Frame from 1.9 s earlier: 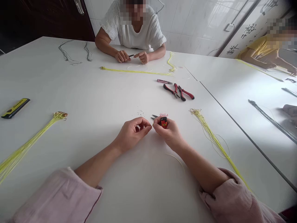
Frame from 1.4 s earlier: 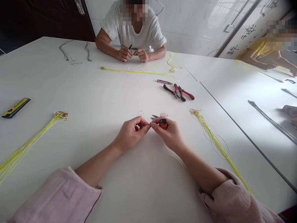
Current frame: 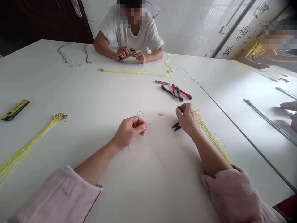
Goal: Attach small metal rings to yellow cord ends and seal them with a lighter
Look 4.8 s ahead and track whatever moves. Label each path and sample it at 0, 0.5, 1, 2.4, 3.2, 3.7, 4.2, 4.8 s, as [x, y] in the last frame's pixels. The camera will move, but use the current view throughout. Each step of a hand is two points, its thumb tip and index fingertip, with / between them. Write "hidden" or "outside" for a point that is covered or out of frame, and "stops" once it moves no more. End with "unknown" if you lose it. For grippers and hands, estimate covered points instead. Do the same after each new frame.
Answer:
red and black lighter: [181, 110] [170, 113] [172, 115] [169, 114] stops
black thread snips: [178, 126] [178, 126] [185, 125] [151, 127] [151, 131] stops
thin yellow cord with metal ring: [147, 125] [148, 124] [145, 122] [143, 117] [143, 120] stops
left hand: [149, 125]/[147, 129] [150, 125]/[147, 129] [147, 121]/[145, 124] [143, 116]/[142, 121] [145, 120]/[143, 125] stops
right hand: [178, 109]/[180, 109] [167, 113]/[167, 112] [190, 124]/[180, 119] [151, 116]/[149, 124] [147, 120]/[149, 129] stops

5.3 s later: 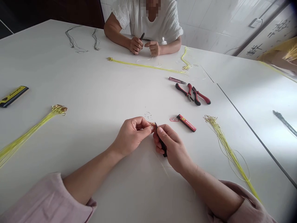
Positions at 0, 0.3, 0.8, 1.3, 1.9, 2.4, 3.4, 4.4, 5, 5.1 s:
red and black lighter: [187, 123] [187, 123] [187, 123] [187, 123] [187, 123] [187, 123] [166, 134] [167, 138] stops
black thread snips: [161, 141] [162, 141] [161, 141] [162, 141] [182, 136] [204, 145] stops
thin yellow cord with metal ring: [153, 126] [153, 126] [152, 125] [153, 125] [154, 124] [154, 125] [157, 131] stops
left hand: [154, 127]/[152, 132] [154, 126]/[152, 132] [154, 127]/[151, 132] [154, 126]/[153, 131] [155, 125]/[154, 127] [155, 126]/[153, 129] [158, 130]/[156, 138] [161, 131]/[158, 140] stops
right hand: [159, 127]/[158, 137] [159, 127]/[159, 137] [159, 127]/[159, 137] [159, 126]/[158, 135] [177, 135]/[176, 131] [189, 129]/[187, 123] [167, 116]/[161, 135] [165, 125]/[164, 137] stops

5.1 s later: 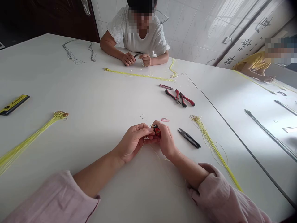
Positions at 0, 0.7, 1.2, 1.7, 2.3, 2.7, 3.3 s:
red and black lighter: [157, 131] [157, 132] [157, 132] [160, 129] [163, 124] [161, 125] [165, 126]
right hand: [157, 125]/[156, 134] [156, 125]/[156, 134] [156, 124]/[155, 134] [158, 119]/[154, 129] [154, 122]/[156, 129] [152, 124]/[155, 130] [154, 123]/[153, 129]

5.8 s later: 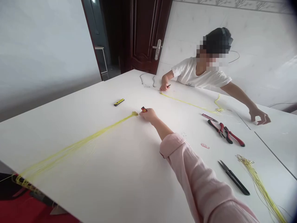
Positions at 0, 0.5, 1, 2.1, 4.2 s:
red and black lighter: [144, 110] [149, 108] [270, 98] [237, 146] [247, 144]
right hand: [139, 116]/[142, 115] [144, 110]/[146, 112] [253, 106]/[261, 109] [236, 153]/[243, 154] [246, 148]/[251, 149]

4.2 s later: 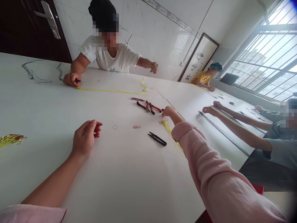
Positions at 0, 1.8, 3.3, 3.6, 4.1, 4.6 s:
red and black lighter: [163, 111] hidden [132, 127] [131, 127] [132, 126] [131, 130]
thin yellow cord with metal ring: [163, 117] hidden [119, 131] stops
left hand: [96, 121]/[102, 126] [90, 121]/[98, 124] [117, 130]/[117, 134] [119, 130]/[120, 132] [118, 131]/[120, 133] [119, 132]/[119, 135]

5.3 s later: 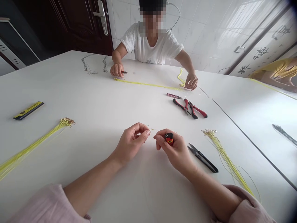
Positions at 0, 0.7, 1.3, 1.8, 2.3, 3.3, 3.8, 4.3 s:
red and black lighter: [169, 139] [158, 151] [169, 139] [169, 139] [179, 127] [180, 132] stops
black thread snips: [203, 159] [203, 159] [203, 159] [203, 159] [202, 157] [199, 155] [173, 142] [168, 151]
thin yellow cord with metal ring: [151, 130] [145, 132] [154, 137] [155, 137] [155, 139] [156, 141] [157, 146] [157, 144]
left hand: [150, 131]/[149, 135] [142, 126]/[142, 131] [154, 136]/[151, 142] [155, 137]/[152, 143] [156, 138]/[153, 144] [157, 140]/[154, 145] [160, 143]/[156, 149] [158, 141]/[154, 146]
right hand: [157, 136]/[156, 140] [154, 149]/[147, 150] [156, 137]/[157, 142] [157, 137]/[159, 142] [175, 126]/[176, 127] [196, 156]/[199, 156] [175, 139]/[174, 143] [168, 142]/[162, 154]

